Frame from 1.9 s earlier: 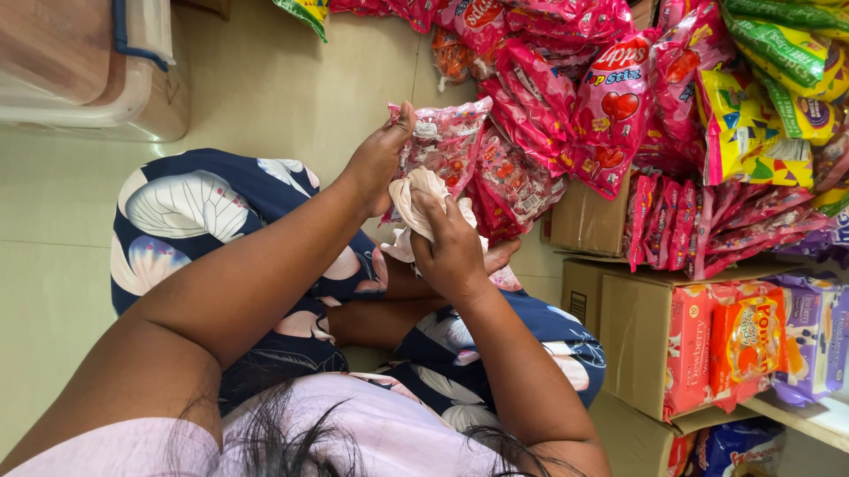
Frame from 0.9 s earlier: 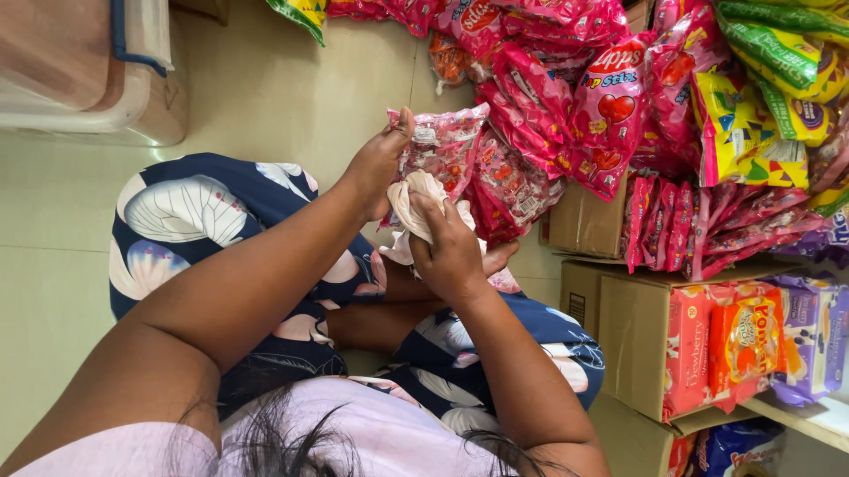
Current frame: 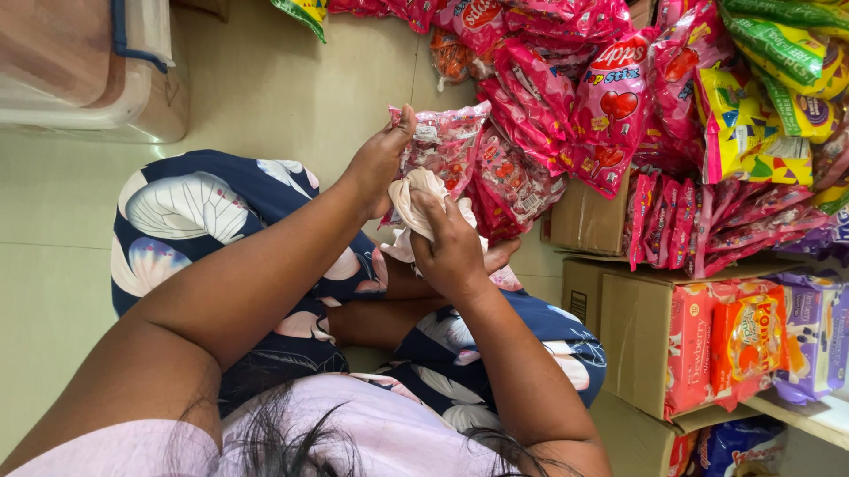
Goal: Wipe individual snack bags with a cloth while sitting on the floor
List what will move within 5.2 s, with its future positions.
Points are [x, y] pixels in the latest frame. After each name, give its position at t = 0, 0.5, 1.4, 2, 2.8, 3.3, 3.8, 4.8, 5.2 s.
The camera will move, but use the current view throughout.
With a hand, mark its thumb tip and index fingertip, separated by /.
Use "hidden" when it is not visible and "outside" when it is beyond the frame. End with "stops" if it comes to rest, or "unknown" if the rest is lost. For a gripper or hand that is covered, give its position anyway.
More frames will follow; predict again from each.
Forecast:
pink lollipop bag with clear back: [443, 150] [435, 176] [441, 164] [443, 145] [441, 145] [443, 146] [456, 154] [442, 143] [434, 134]
white cloth with black letters: [418, 209] [445, 203] [454, 193] [447, 235] [484, 210] [435, 210] [438, 210] [472, 210] [441, 179]
left hand: [404, 108]/[425, 117] [417, 122]/[438, 131] [424, 109]/[450, 120] [400, 87]/[444, 103] [397, 85]/[449, 107] [401, 89]/[447, 106] [415, 103]/[450, 109] [420, 116]/[452, 135] [419, 135]/[435, 144]
right hand: [414, 231]/[405, 193] [451, 197]/[467, 147] [463, 189]/[479, 146] [471, 236]/[464, 204] [501, 210]/[505, 182] [448, 224]/[447, 188] [446, 218]/[445, 180] [496, 185]/[516, 156] [443, 196]/[448, 155]

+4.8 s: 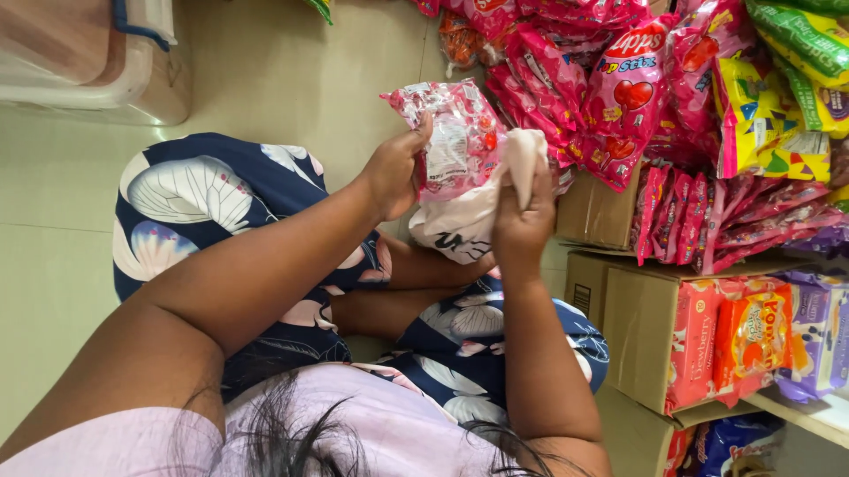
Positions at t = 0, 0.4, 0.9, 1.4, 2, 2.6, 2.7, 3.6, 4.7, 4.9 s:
pink lollipop bag with clear back: [451, 136] [442, 127] [439, 114] [435, 107] [442, 106] [459, 108] [467, 109] [483, 108] [491, 109] [496, 122]
white cloth with black letters: [480, 205] [449, 174] [440, 180] [470, 199] [471, 196] [475, 174] [484, 185] [500, 160] [543, 208] [527, 201]
left hand: [428, 108]/[461, 128] [427, 127]/[443, 137] [425, 117]/[439, 119] [434, 108]/[433, 94] [440, 122]/[443, 105] [458, 158]/[467, 131] [454, 160]/[464, 133] [452, 175]/[463, 149] [455, 172]/[468, 137] [457, 181]/[473, 150]
right hand: [505, 181]/[527, 151] [451, 191]/[457, 149] [442, 194]/[450, 155] [495, 181]/[515, 142] [489, 182]/[496, 145] [484, 173]/[496, 131] [501, 167]/[506, 142] [492, 192]/[511, 146] [582, 181]/[594, 164] [563, 172]/[566, 165]

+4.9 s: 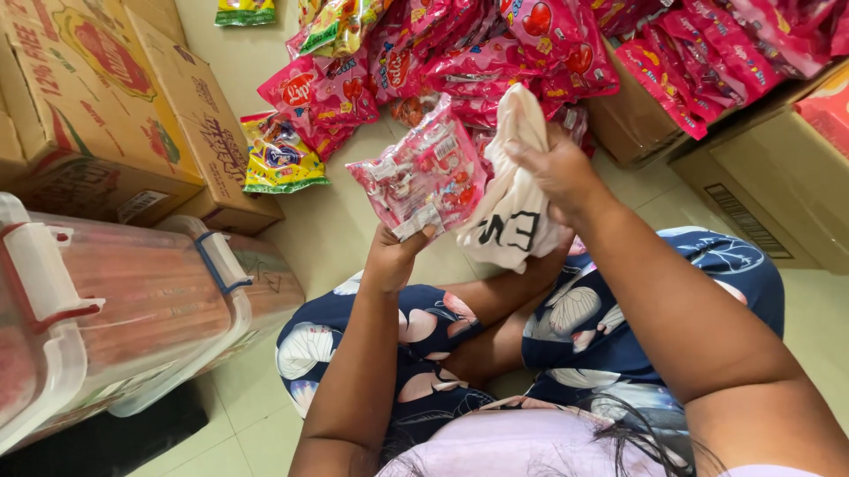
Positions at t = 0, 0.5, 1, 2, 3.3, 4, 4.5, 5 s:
pink lollipop bag with clear back: [421, 174] [446, 188] [450, 226] [416, 205] stops
white cloth with black letters: [511, 188] [516, 181] [512, 197] [510, 185] [439, 201] [503, 182] stops
left hand: [435, 230]/[425, 203] [468, 282]/[459, 218] [366, 223]/[422, 201] [399, 214]/[403, 197] [390, 218]/[388, 194] stops
right hand: [509, 146]/[517, 134] [497, 169]/[509, 136] [492, 194]/[491, 156] [513, 165]/[522, 118] [456, 219]/[415, 194] [508, 155]/[502, 122] [506, 151]/[500, 117] [500, 155]/[492, 124]

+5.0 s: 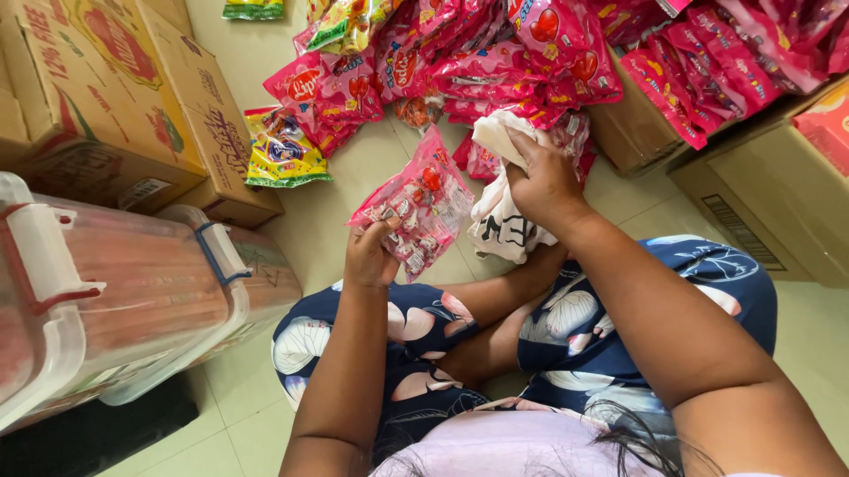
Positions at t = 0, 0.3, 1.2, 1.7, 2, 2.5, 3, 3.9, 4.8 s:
pink lollipop bag with clear back: [415, 205] [416, 216] [427, 231] [416, 235] [391, 212] [383, 197] [390, 198] [381, 196] [379, 196]
white cloth with black letters: [504, 188] [489, 200] [522, 230] [528, 215] [510, 167] [496, 165] [498, 162] [504, 158] [502, 156]
left hand: [392, 225]/[387, 199] [398, 226]/[395, 196] [409, 243]/[401, 213] [403, 246]/[395, 215] [374, 224]/[366, 200] [368, 213]/[361, 191] [375, 216]/[366, 193] [353, 216]/[358, 190] [353, 217]/[355, 193]
right hand: [505, 163]/[497, 131] [489, 180]/[482, 149] [508, 191]/[539, 139] [547, 142]/[568, 129] [524, 116]/[538, 83] [502, 122]/[510, 102] [499, 121]/[511, 106] [523, 119]/[522, 95] [519, 114]/[519, 91]

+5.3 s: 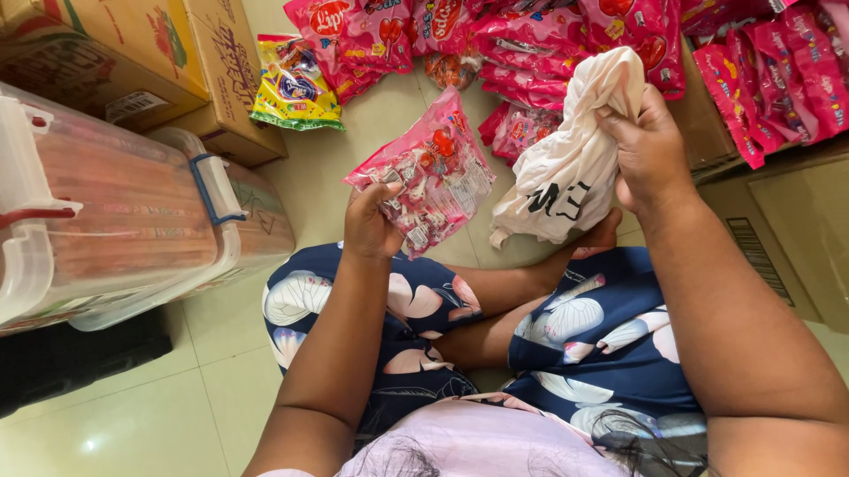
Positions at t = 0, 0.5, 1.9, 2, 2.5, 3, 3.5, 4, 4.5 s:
pink lollipop bag with clear back: [423, 172] [425, 171] [455, 206] [455, 195] [443, 190] [475, 195] [471, 199] [468, 197] [462, 200]
white cloth with black letters: [569, 155] [571, 155] [494, 162] [510, 162] [484, 174] [506, 205] [501, 194] [499, 192] [489, 179]
left hand: [392, 191]/[398, 165] [394, 191]/[402, 165] [444, 206]/[443, 168] [434, 207]/[434, 175] [426, 199]/[428, 175] [473, 212]/[468, 177] [416, 193]/[461, 199] [418, 186]/[452, 186] [430, 176]/[445, 151]
right hand: [601, 113]/[608, 86] [601, 115]/[607, 86] [501, 182]/[490, 162] [510, 176]/[504, 148] [495, 204]/[486, 173] [495, 183]/[493, 182] [495, 182]/[493, 165] [493, 186]/[493, 160] [482, 198]/[484, 167]

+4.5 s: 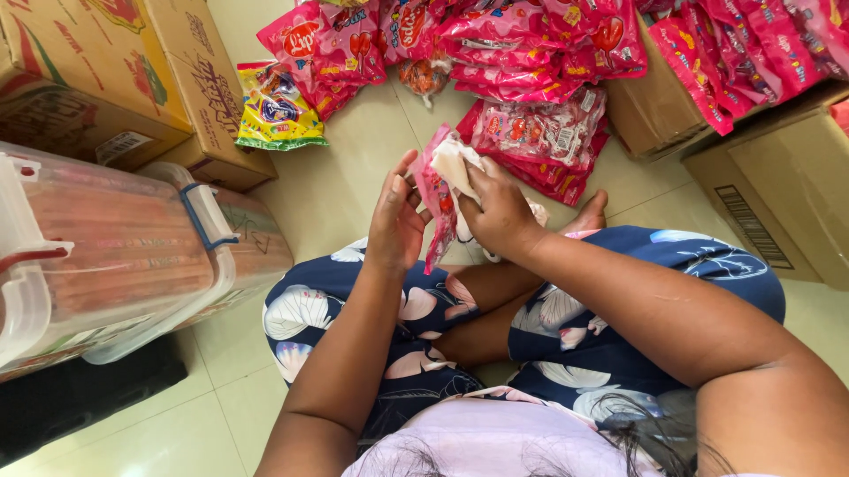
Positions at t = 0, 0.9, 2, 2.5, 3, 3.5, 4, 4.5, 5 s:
pink lollipop bag with clear back: [435, 199] [411, 188] [424, 198] [427, 188] [413, 190] [408, 188] [383, 172] [455, 176] [449, 208]
white cloth with black letters: [460, 175] [480, 176] [453, 156] [426, 199] [458, 152] [465, 165] [499, 170] [487, 248] [516, 234]
left hand: [398, 180]/[413, 153] [358, 171]/[379, 130] [366, 175]/[397, 133] [367, 178]/[391, 138] [347, 178]/[374, 133] [329, 178]/[353, 133] [301, 176]/[328, 131] [439, 204]/[428, 148] [435, 206]/[417, 178]
right hand: [455, 195]/[453, 164] [472, 165]/[481, 130] [467, 173]/[447, 149] [421, 204]/[393, 185] [473, 174]/[449, 130] [473, 161]/[456, 142] [502, 143]/[507, 104] [451, 193]/[448, 183] [466, 179]/[460, 170]

